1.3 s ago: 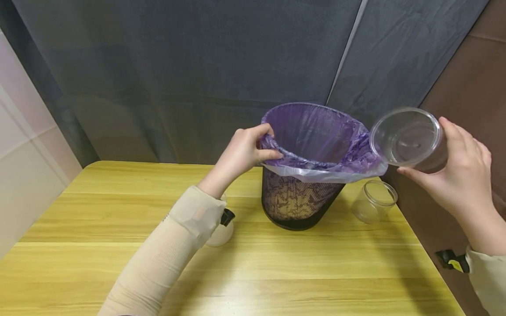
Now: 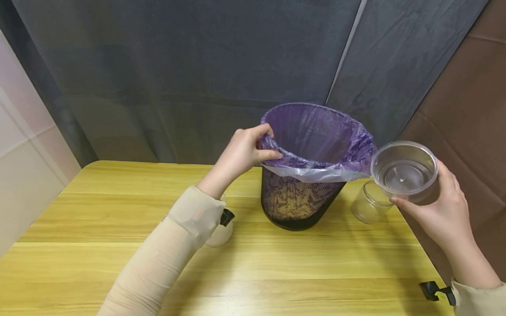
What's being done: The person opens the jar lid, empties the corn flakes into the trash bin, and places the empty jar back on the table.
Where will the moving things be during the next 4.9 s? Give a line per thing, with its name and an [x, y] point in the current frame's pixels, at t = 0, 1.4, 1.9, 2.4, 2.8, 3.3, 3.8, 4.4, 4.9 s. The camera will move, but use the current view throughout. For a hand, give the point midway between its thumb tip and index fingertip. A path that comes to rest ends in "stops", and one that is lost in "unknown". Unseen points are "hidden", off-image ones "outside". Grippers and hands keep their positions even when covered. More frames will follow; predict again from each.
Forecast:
large clear plastic jar: [405, 173] [388, 198] [386, 207] [383, 214] [382, 221] [382, 229] [379, 235] stops
right hand: [398, 179] [382, 203] [379, 210] [377, 218] [375, 225] [376, 233] [372, 236] [371, 240] [371, 241]

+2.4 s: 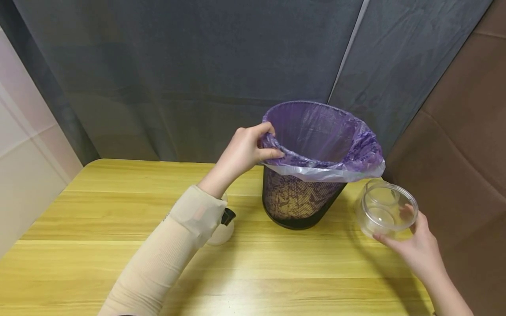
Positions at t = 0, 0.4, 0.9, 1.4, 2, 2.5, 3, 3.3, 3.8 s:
large clear plastic jar: [386, 213] [385, 220] [384, 229] [381, 235] stops
right hand: [380, 218] [378, 224] [379, 232] [374, 236] [373, 239] [373, 240] [373, 240] [372, 239] [384, 231]

